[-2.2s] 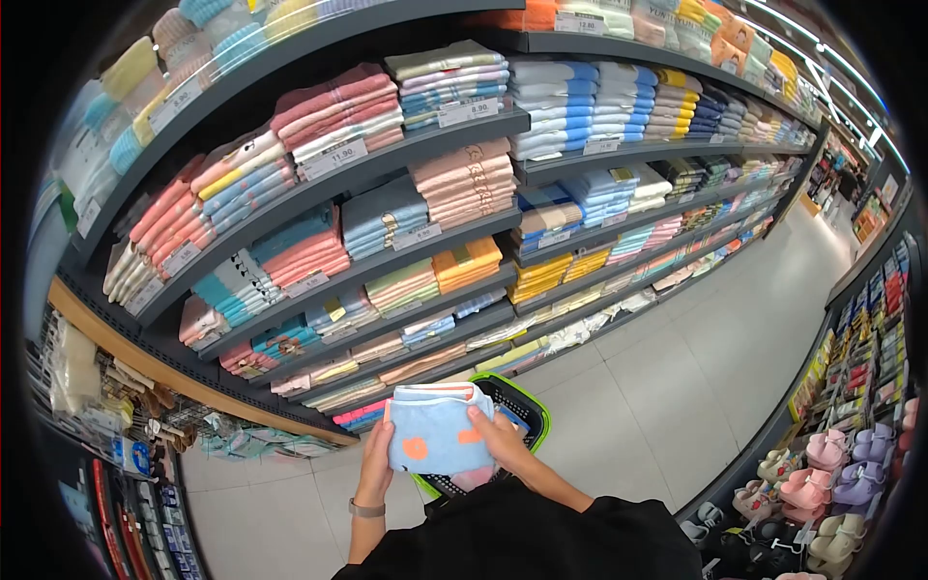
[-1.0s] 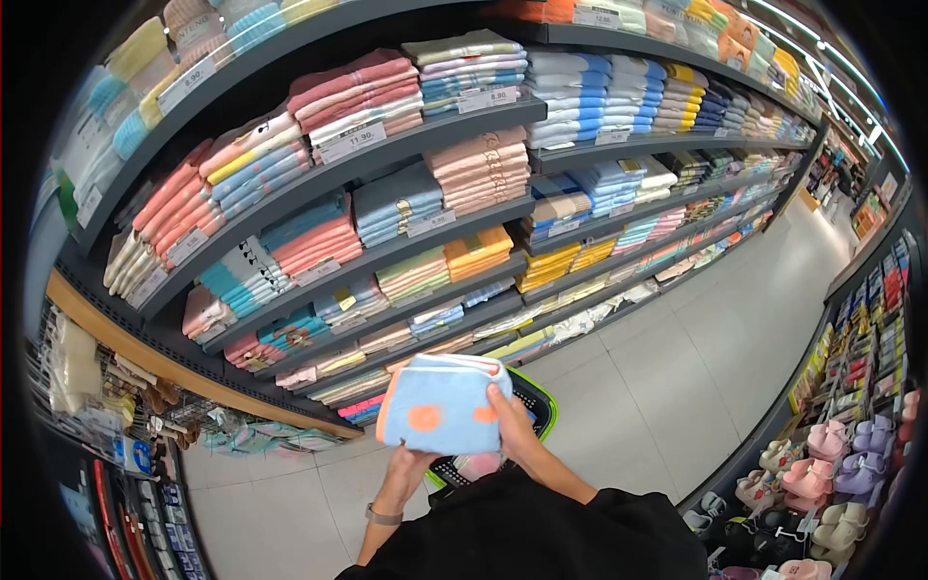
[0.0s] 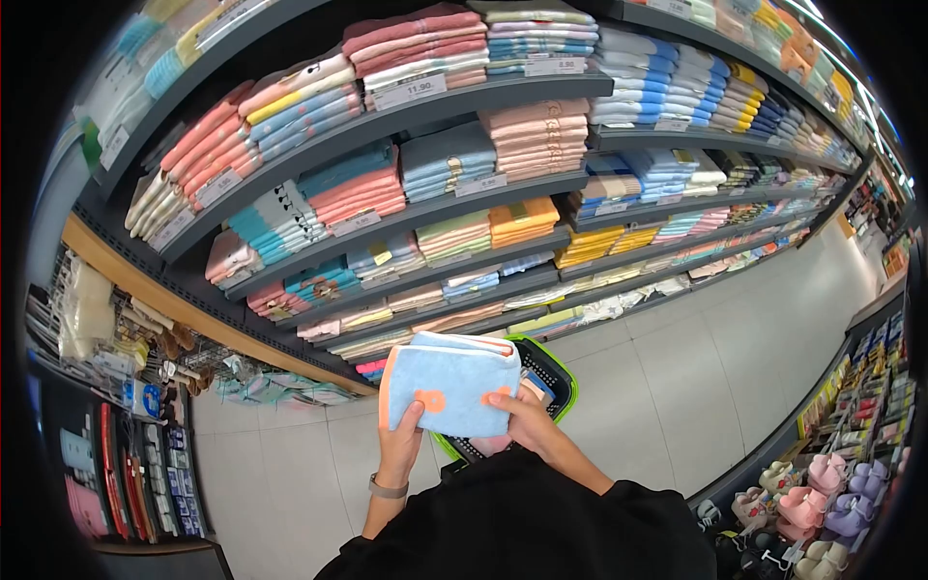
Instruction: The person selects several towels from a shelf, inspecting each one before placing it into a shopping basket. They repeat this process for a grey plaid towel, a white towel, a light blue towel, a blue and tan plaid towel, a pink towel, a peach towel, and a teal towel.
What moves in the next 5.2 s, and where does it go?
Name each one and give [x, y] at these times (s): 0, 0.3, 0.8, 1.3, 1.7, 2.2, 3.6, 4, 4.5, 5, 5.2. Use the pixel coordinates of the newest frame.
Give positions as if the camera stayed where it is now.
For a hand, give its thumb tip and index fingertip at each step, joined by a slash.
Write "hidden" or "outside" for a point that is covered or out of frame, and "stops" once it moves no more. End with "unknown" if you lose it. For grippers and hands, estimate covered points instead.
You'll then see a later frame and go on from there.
light blue towel with orange motifs: [451, 386] [447, 390] [450, 397] [426, 410] [448, 457] [489, 446] [439, 433] [427, 433] [420, 444] stops
black shopping basket with green rim: [510, 396] [510, 396] [510, 396] [510, 396] [510, 396] [510, 396] [451, 407] [434, 407] [402, 424] stops
left hand: [420, 401]/[403, 367] [410, 413]/[402, 381] [397, 425]/[401, 397] [392, 430]/[386, 409] [429, 463]/[429, 450] [485, 444]/[484, 437] [400, 442]/[392, 431] [387, 444]/[377, 434] [353, 376]/[349, 367] [313, 279]/[310, 271] [307, 287]/[305, 278]
right hand: [493, 395]/[482, 384] [494, 384]/[479, 376] [493, 407]/[479, 391] [450, 390]/[442, 379] [457, 425]/[452, 426] [562, 433]/[560, 436] [460, 453]/[457, 461] [457, 449]/[459, 455] [513, 434]/[513, 437] [506, 406]/[499, 408] [478, 400]/[471, 403]

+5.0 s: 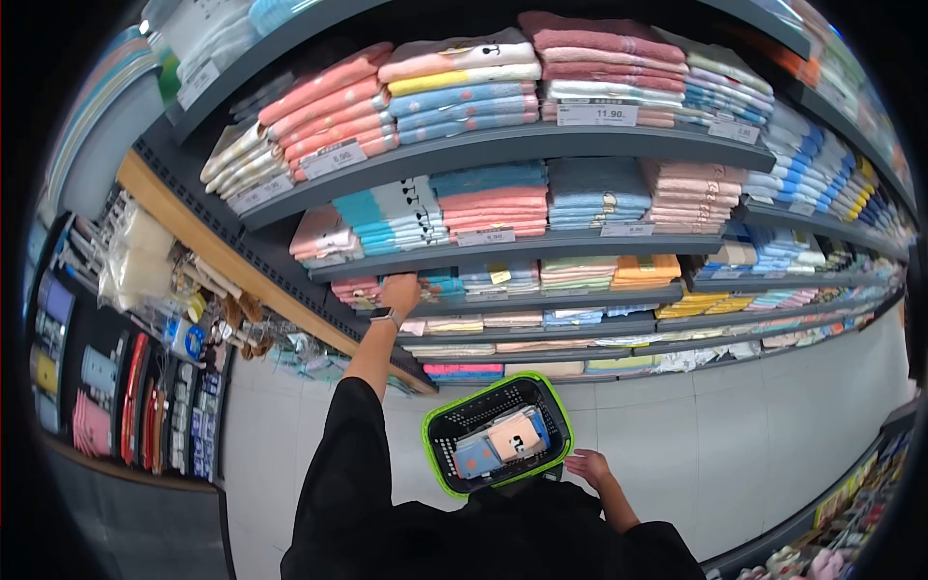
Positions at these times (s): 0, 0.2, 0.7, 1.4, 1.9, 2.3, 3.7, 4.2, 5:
teal towel with white dog: [436, 277] [430, 277] [455, 395] [433, 416] [408, 409] [411, 420] [412, 408] [419, 425] [410, 433]
left hand: [416, 281]/[413, 272] [406, 287]/[405, 277] [434, 430]/[438, 405] [397, 421]/[407, 411] [376, 418]/[381, 398] [371, 405]/[382, 395] [375, 409]/[373, 395] [389, 430]/[381, 394] [414, 433]/[408, 425]
right hand: [582, 452]/[573, 451] [560, 442]/[550, 442] [473, 380]/[452, 381] [484, 388]/[462, 388] [443, 422]/[441, 404] [440, 437]/[437, 413] [491, 389]/[440, 391] [464, 408]/[431, 403] [459, 412]/[429, 413]

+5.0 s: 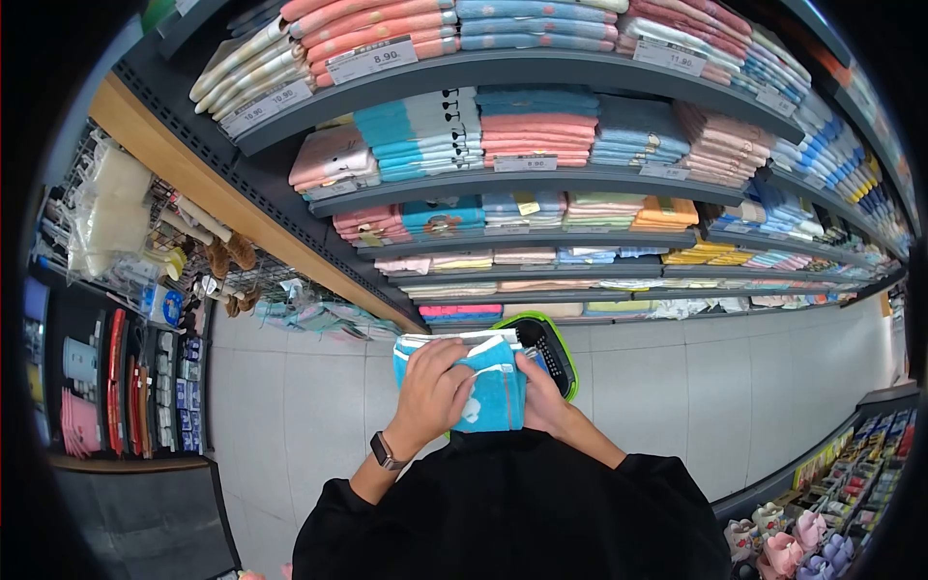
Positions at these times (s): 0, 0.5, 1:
left hand: [471, 379]/[469, 370] [465, 417]/[461, 421] [468, 375]/[470, 359]
right hand: [519, 351]/[478, 354] [523, 355]/[478, 358] [492, 397]/[471, 379]

